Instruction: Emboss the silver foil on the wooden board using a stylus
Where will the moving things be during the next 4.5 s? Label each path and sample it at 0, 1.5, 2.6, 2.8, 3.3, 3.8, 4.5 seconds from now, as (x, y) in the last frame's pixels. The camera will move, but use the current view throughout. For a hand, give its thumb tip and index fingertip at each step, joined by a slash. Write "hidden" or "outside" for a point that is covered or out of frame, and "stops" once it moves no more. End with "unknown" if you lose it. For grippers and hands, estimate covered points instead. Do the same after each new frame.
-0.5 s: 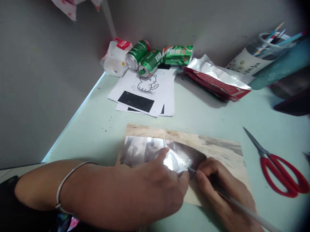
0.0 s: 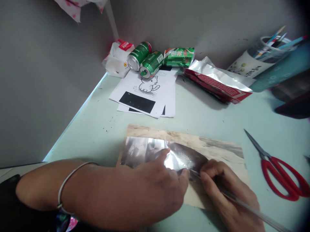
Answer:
silver foil sheet: (164, 153) (164, 154) (164, 154) (164, 154) (165, 159) (171, 159) (185, 158)
clear pen stylus: (239, 202) (237, 203) (236, 206) (241, 206) (279, 186) (262, 200) outside
left hand: (164, 195)/(182, 187) (166, 196)/(187, 179) (166, 193)/(188, 179) (165, 191)/(186, 180) (159, 192)/(197, 180) unknown
right hand: (202, 172)/(208, 185) (200, 172)/(206, 183) (200, 173)/(208, 186) (203, 171)/(213, 185) (238, 161)/(242, 174) (233, 165)/(224, 153) outside/(295, 191)

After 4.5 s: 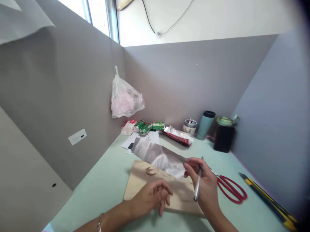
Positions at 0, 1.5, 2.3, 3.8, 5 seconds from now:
silver foil sheet: (159, 157) (147, 180) (164, 170) (162, 166) (161, 167)
clear pen stylus: (199, 179) (194, 191) (202, 178) (199, 174) (199, 176)
left hand: (168, 188)/(170, 196) (163, 198)/(159, 211) (172, 231)/(167, 229) (145, 161)/(140, 147) (145, 160)/(141, 147)
right hand: (184, 162)/(188, 162) (173, 171)/(174, 181) (186, 164)/(187, 173) (182, 166)/(183, 163) (183, 167)/(184, 168)

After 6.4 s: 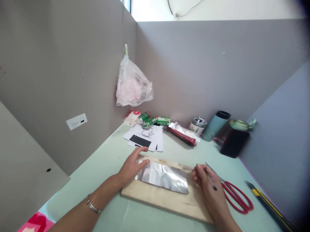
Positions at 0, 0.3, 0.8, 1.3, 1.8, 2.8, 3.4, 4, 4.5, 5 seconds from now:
clear pen stylus: (210, 179) (198, 179) (201, 181) (207, 190) (205, 189) (217, 189) (215, 196) (208, 196) stops
left hand: (149, 159)/(149, 150) (148, 160)/(149, 151) (148, 158)/(148, 150) (148, 158)/(148, 150) (148, 158)/(148, 151) (172, 215)/(177, 196) (179, 208)/(184, 197) (180, 209)/(185, 198) stops
right hand: (195, 164)/(194, 173) (188, 164)/(187, 167) (192, 165)/(190, 162) (193, 166)/(194, 162) (192, 167)/(193, 163) (191, 173)/(186, 182) (191, 182)/(195, 190) (188, 184)/(191, 192) (187, 185)/(190, 193) (186, 185)/(191, 194)

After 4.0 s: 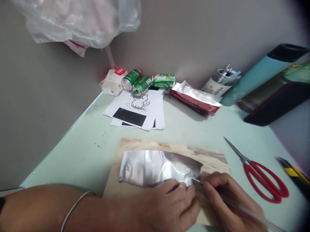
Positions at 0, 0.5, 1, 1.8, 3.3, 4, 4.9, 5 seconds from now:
clear pen stylus: (245, 210) (240, 209) (243, 213) (247, 213) (251, 215) (253, 216) (262, 206) (261, 213)
right hand: (204, 182)/(208, 193) (201, 182)/(206, 192) (201, 183)/(208, 196) (203, 184)/(211, 198) (204, 185)/(213, 199) (205, 183)/(214, 199) (217, 180)/(224, 194) (213, 182)/(220, 194)

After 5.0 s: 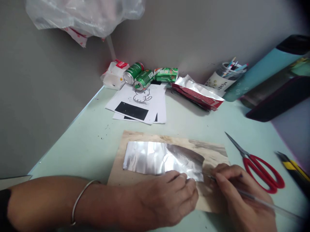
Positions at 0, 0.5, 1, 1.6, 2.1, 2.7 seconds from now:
clear pen stylus: (259, 200) (251, 199) (248, 201) (250, 203) (254, 197) (250, 203)
right hand: (214, 172)/(220, 183) (204, 171)/(210, 183) (202, 172)/(208, 184) (202, 173)/(209, 185) (208, 172)/(215, 185) (203, 172)/(210, 186)

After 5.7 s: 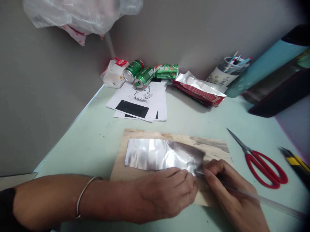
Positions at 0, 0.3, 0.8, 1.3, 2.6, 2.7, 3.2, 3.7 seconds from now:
clear pen stylus: (252, 196) (253, 198) (253, 192) (255, 188) (251, 194) (251, 195) (253, 195) (254, 196)
right hand: (204, 169)/(213, 183) (205, 170)/(212, 184) (208, 168)/(216, 182) (210, 165)/(216, 176) (202, 166)/(209, 179) (202, 166)/(209, 179) (203, 167)/(211, 181) (203, 167)/(211, 181)

